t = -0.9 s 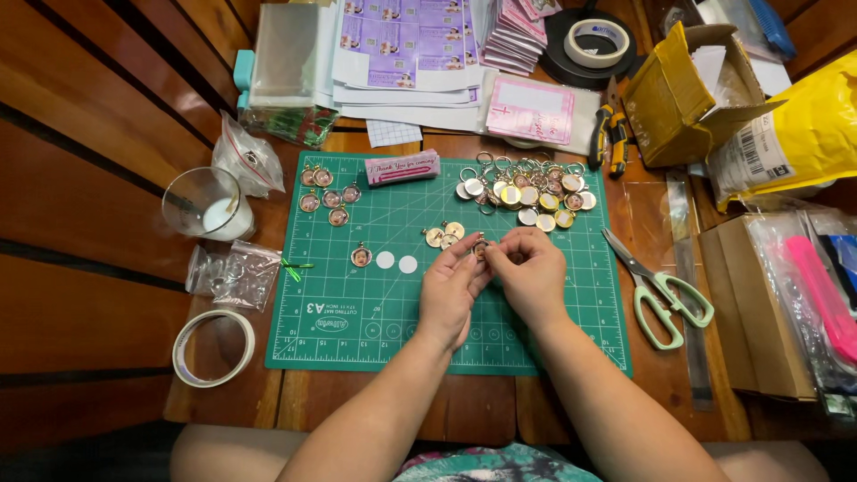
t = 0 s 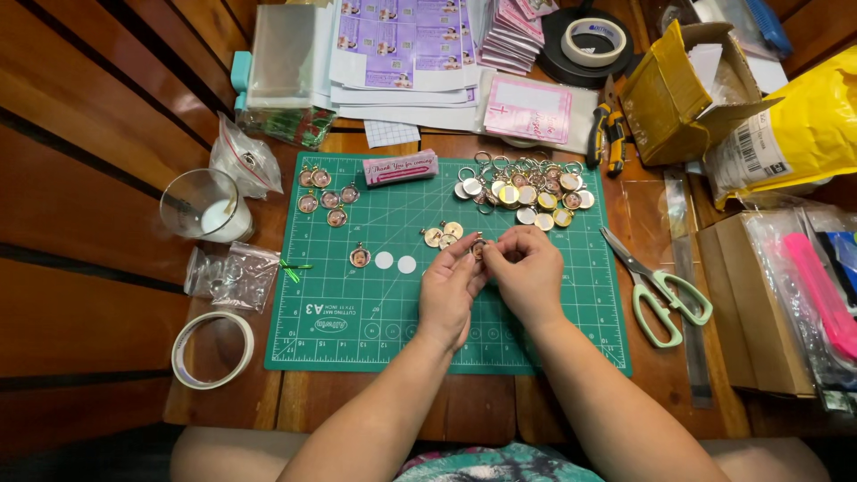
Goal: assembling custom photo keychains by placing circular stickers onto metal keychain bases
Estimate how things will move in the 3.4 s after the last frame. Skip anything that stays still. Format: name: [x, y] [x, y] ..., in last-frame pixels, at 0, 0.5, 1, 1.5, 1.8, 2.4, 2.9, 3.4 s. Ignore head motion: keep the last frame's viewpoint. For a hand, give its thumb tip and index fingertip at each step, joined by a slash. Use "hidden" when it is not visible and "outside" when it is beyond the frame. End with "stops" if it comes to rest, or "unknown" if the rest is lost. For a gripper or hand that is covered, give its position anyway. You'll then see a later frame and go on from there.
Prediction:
round metal photo keychain pendant: [479, 250] [480, 248] [473, 251] [490, 264] [497, 270] [506, 278] [498, 279] [492, 269]
left hand: [470, 257]/[474, 236] [474, 253]/[476, 238] [469, 252]/[474, 244] [492, 259]/[495, 265] [506, 270]/[504, 281] [509, 275]/[508, 285] [511, 280]/[508, 286] [490, 260]/[499, 271]
right hand: [489, 248]/[493, 254] [488, 247]/[493, 254] [497, 233]/[500, 240] [483, 254]/[480, 251] [486, 260]/[484, 262] [500, 262]/[497, 265] [498, 264]/[495, 267] [490, 251]/[485, 254]

